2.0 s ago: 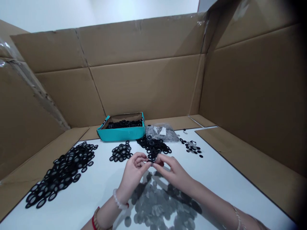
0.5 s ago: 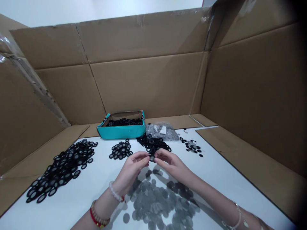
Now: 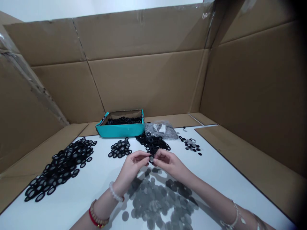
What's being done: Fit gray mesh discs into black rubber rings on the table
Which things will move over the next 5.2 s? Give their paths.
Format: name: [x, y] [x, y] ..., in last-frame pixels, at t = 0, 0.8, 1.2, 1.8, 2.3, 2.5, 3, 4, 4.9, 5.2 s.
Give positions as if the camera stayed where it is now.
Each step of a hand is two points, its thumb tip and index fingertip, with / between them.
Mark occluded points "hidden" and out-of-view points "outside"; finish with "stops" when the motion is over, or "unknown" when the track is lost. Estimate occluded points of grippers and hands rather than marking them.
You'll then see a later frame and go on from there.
black rubber ring with gray mesh: [151, 159] [151, 159] [152, 159] [152, 159] [153, 158] [152, 158] [152, 161] [130, 146] hidden hidden
left hand: [152, 158]/[152, 156] [152, 159]/[151, 157] [154, 160]/[154, 160] [153, 157]/[153, 158] [153, 158]/[152, 160] [153, 158]/[153, 158] [153, 160]/[152, 162] [132, 146]/[133, 147] [154, 136]/[162, 127] [160, 137]/[165, 126]
right hand: [153, 158]/[157, 162] [154, 160]/[159, 167] [154, 161]/[161, 168] [153, 160]/[157, 166] [154, 160]/[162, 168] [155, 156]/[159, 165] [154, 160]/[161, 168] [150, 189]/[151, 185] [154, 197]/[152, 199] [155, 197]/[153, 199]

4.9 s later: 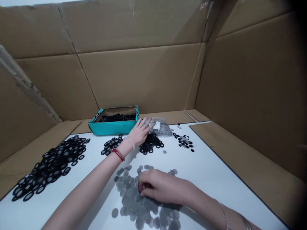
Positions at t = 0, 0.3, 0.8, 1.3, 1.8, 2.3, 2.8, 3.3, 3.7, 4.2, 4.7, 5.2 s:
gray mesh disc: hidden hidden hidden hidden [144, 156] [147, 162] [145, 154] [144, 154] [143, 154] [144, 157] [144, 155] [144, 158]
left hand: [147, 133]/[155, 124] [153, 134]/[158, 123] [150, 133]/[155, 123] [143, 130]/[146, 131] [138, 158]/[137, 160] [147, 143]/[146, 145] [145, 155]/[143, 156] [143, 155]/[141, 147] [142, 152]/[139, 148] [144, 159]/[144, 151] [141, 156]/[144, 153] [143, 159]/[146, 156]
right hand: [143, 194]/[142, 196] [144, 195]/[142, 196] [144, 195]/[142, 195] [143, 194]/[142, 195] [144, 158]/[144, 158] [147, 163]/[147, 163] [146, 153]/[147, 150] [144, 156]/[148, 158] [144, 154]/[151, 159] [144, 157]/[149, 163] [146, 157]/[150, 162] [145, 160]/[152, 167]

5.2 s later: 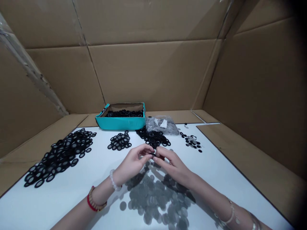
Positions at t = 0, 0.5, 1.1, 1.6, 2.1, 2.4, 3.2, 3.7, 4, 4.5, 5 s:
left hand: [153, 155]/[156, 153] [154, 152]/[155, 149] [153, 151]/[153, 148] [154, 154]/[152, 151] [154, 154]/[152, 150] [155, 154]/[153, 152] [152, 155]/[153, 150] [150, 153]/[149, 150] [152, 151]/[150, 149] [154, 154]/[149, 148] [155, 158]/[151, 151]
right hand: [155, 156]/[162, 164] [154, 155]/[156, 162] [155, 154]/[158, 162] [154, 155]/[162, 163] [154, 156]/[161, 163] [154, 156]/[162, 164] [150, 154]/[159, 161] [152, 153]/[161, 162] [154, 151]/[157, 159] [152, 153]/[156, 162] [153, 156]/[159, 164]

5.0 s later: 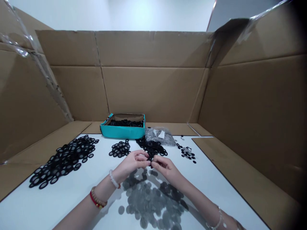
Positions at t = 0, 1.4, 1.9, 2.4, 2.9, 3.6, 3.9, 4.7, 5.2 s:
black rubber ring: hidden hidden hidden hidden [147, 157] [151, 159] [154, 159] [153, 156] [154, 159]

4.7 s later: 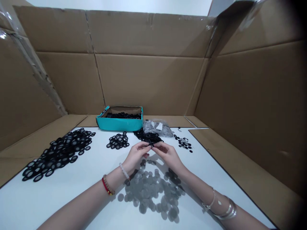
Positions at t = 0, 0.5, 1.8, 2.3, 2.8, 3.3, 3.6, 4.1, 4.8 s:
left hand: [152, 146]/[151, 146] [155, 149]/[152, 151] [153, 146]/[152, 146] [155, 149]/[151, 142] [157, 149]/[151, 144] [157, 149]/[151, 146] [155, 147]/[150, 143] stops
right hand: [153, 147]/[153, 148] [154, 147]/[155, 151] [155, 146]/[155, 149] [154, 147]/[154, 149] [155, 146]/[160, 152] [156, 146]/[158, 150] [155, 147]/[156, 150] stops

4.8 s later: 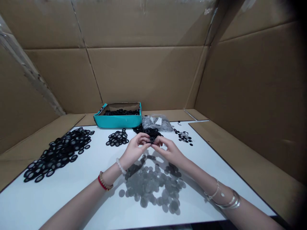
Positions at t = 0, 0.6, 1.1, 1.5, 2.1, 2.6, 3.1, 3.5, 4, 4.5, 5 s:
left hand: [151, 144]/[150, 138] [151, 142]/[150, 138] [150, 144]/[149, 140] [152, 146]/[151, 142] [151, 146]/[150, 141] [151, 144]/[149, 140] [153, 146]/[152, 143] [153, 143]/[151, 140] [152, 150]/[152, 143] [152, 145]/[150, 141] [152, 147]/[149, 143]
right hand: [153, 145]/[155, 148] [153, 145]/[153, 146] [152, 146]/[153, 148] [152, 147]/[158, 152] [152, 146]/[154, 151] [152, 145]/[154, 151] [151, 146]/[157, 152] [152, 144]/[156, 152] [151, 148]/[156, 156] stops

